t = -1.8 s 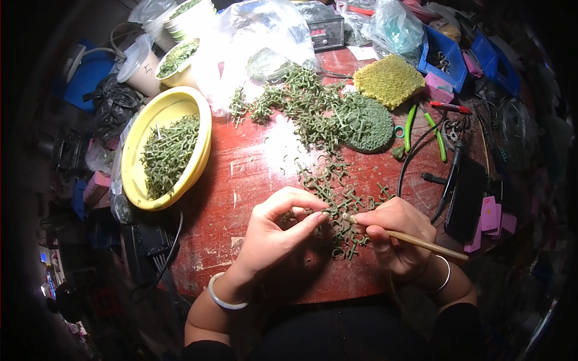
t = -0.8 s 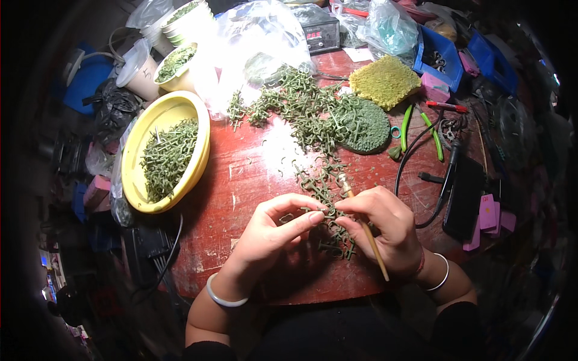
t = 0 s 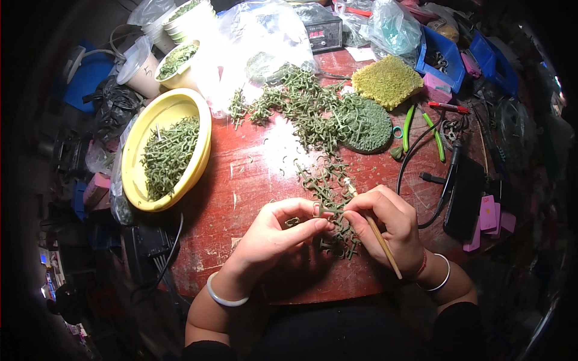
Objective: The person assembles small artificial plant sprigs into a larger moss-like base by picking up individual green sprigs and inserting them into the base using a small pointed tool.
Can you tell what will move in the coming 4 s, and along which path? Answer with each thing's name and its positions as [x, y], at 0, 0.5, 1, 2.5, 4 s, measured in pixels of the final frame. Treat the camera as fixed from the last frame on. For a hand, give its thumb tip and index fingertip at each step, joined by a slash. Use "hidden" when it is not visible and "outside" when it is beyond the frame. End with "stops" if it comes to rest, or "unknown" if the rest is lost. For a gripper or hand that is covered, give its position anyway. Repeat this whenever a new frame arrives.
wooden-handled craft knife: [373, 227] [373, 228] [376, 225] [392, 235] [395, 235]
handful of small green plastic sprigs: [309, 216] [310, 217] [303, 229] [305, 223] [304, 218]
left hand: [322, 221]/[326, 214] [317, 215]/[321, 205] [326, 240]/[332, 225] [313, 217]/[322, 202] [318, 220]/[322, 203]
right hand: [350, 216]/[354, 208] [349, 220]/[350, 212] [346, 226]/[345, 210] [356, 229]/[350, 216] [353, 232]/[353, 217]

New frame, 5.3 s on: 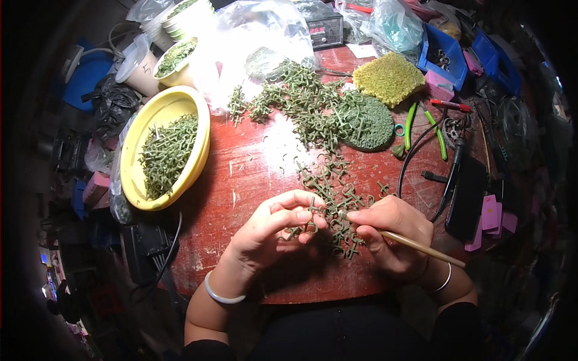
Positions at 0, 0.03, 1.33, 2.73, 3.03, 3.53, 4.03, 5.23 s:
wooden-handled craft knife: [399, 238] [398, 240] [384, 226] [380, 243] [386, 208] [364, 220] [368, 218] [379, 214]
handful of small green plastic sprigs: [303, 226] [304, 226] [302, 220] [298, 215] [289, 224] [293, 211] [298, 215] [300, 215]
left hand: [304, 215]/[318, 201] [304, 215]/[318, 201] [325, 231]/[329, 212] [317, 219]/[317, 206] [304, 202]/[297, 206] [315, 207]/[313, 202] [319, 218]/[316, 220] [319, 220]/[319, 209]
right hand: [354, 232]/[354, 216] [352, 233]/[352, 218] [353, 215]/[354, 209] [371, 256]/[344, 227] [364, 196]/[363, 189] [353, 215]/[348, 205] [353, 212]/[351, 203] [352, 211]/[354, 200]

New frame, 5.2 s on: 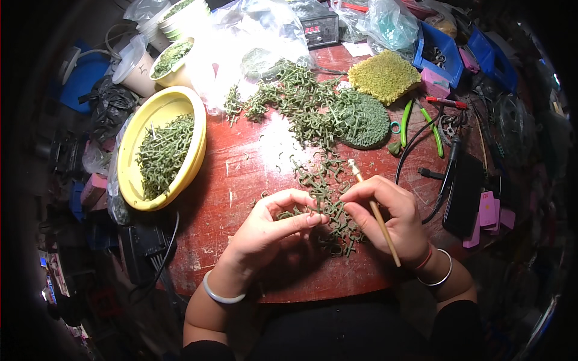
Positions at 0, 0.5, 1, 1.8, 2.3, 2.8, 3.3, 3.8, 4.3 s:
wooden-handled craft knife: [376, 211] [364, 220] [371, 218] [373, 217] [371, 223] [364, 227] [400, 215] [403, 210] [400, 218]
handful of small green plastic sprigs: [296, 213] [308, 217] [304, 211] [304, 211] [300, 216] [304, 213] [303, 212] [302, 214] [303, 219]
left hand: [316, 218]/[316, 208] [321, 226]/[323, 211] [317, 219]/[320, 206] [318, 215]/[322, 203] [320, 227]/[326, 202] [321, 221]/[325, 207] [320, 219]/[327, 206] [321, 221]/[327, 206] [323, 227]/[326, 215]
right hand: [348, 208]/[350, 198] [334, 227]/[329, 216] [337, 222]/[337, 218] [347, 212]/[349, 203] [342, 220]/[348, 214] [337, 228]/[344, 219] [358, 219]/[358, 206] [361, 215]/[361, 205] [356, 217]/[357, 204]

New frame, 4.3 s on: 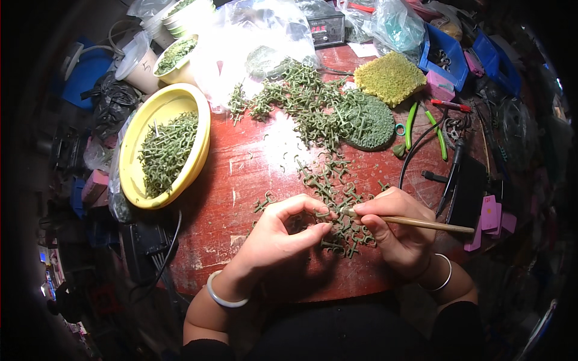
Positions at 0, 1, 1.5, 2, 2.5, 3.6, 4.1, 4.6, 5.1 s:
wooden-handled craft knife: [405, 220] [410, 210] [393, 229] [391, 241] [381, 223] [376, 227] [375, 228] [378, 227] [375, 234]
handful of small green plastic sprigs: [307, 219] [307, 223] [306, 230] [306, 230] [287, 219] [294, 225] [293, 213] [299, 216] [302, 220]
left hand: [327, 228]/[330, 216] [328, 235]/[331, 224] [330, 240]/[333, 229] [330, 240]/[331, 232] [281, 201]/[292, 200] [313, 195]/[317, 193] [321, 213]/[322, 197] [324, 224]/[324, 210] [327, 230]/[328, 215]
right hand: [361, 219]/[362, 206] [368, 214]/[365, 206] [350, 230]/[350, 219] [346, 237]/[350, 222] [358, 205]/[352, 192] [359, 219]/[356, 212] [346, 224]/[350, 212] [346, 228]/[351, 214] [348, 239]/[353, 225]

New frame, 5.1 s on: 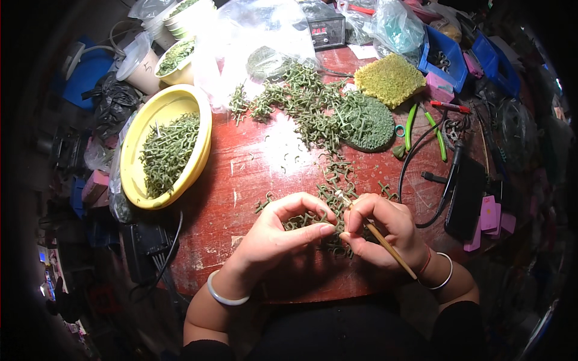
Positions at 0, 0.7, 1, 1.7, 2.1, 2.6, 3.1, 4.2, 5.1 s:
wooden-handled craft knife: [376, 234] [389, 216] [397, 220] [402, 219] [400, 223] [401, 223] [402, 222] [371, 236] [371, 238]
left hand: [328, 230]/[329, 216] [324, 218]/[323, 205] [325, 218]/[324, 207] [326, 226]/[327, 208] [327, 227]/[329, 210] [329, 229]/[331, 217] [331, 230]/[333, 218] [330, 223]/[333, 208] [330, 222]/[334, 206]
right hand: [348, 239]/[354, 225] [355, 211]/[360, 198] [377, 207]/[360, 192] [363, 215]/[358, 203] [361, 217]/[356, 205] [359, 217]/[358, 203] [360, 216]/[358, 202] [337, 238]/[345, 227] [340, 235]/[348, 230]

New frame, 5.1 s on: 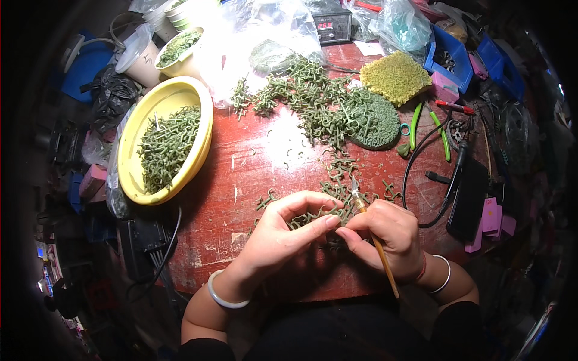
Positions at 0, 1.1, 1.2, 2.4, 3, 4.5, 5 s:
wooden-handled craft knife: [375, 237] [376, 239] [376, 239] [377, 240] [376, 240] [447, 188] [444, 201]
black soldering iron: [461, 157] [461, 157] [461, 157] [461, 157] [461, 157] [434, 156] [422, 178]
right hand: [344, 234]/[351, 229] [346, 235]/[353, 231] [345, 235]/[353, 232] [346, 237]/[352, 235] [341, 238]/[350, 234] [433, 160]/[439, 153] [415, 185]/[432, 171]

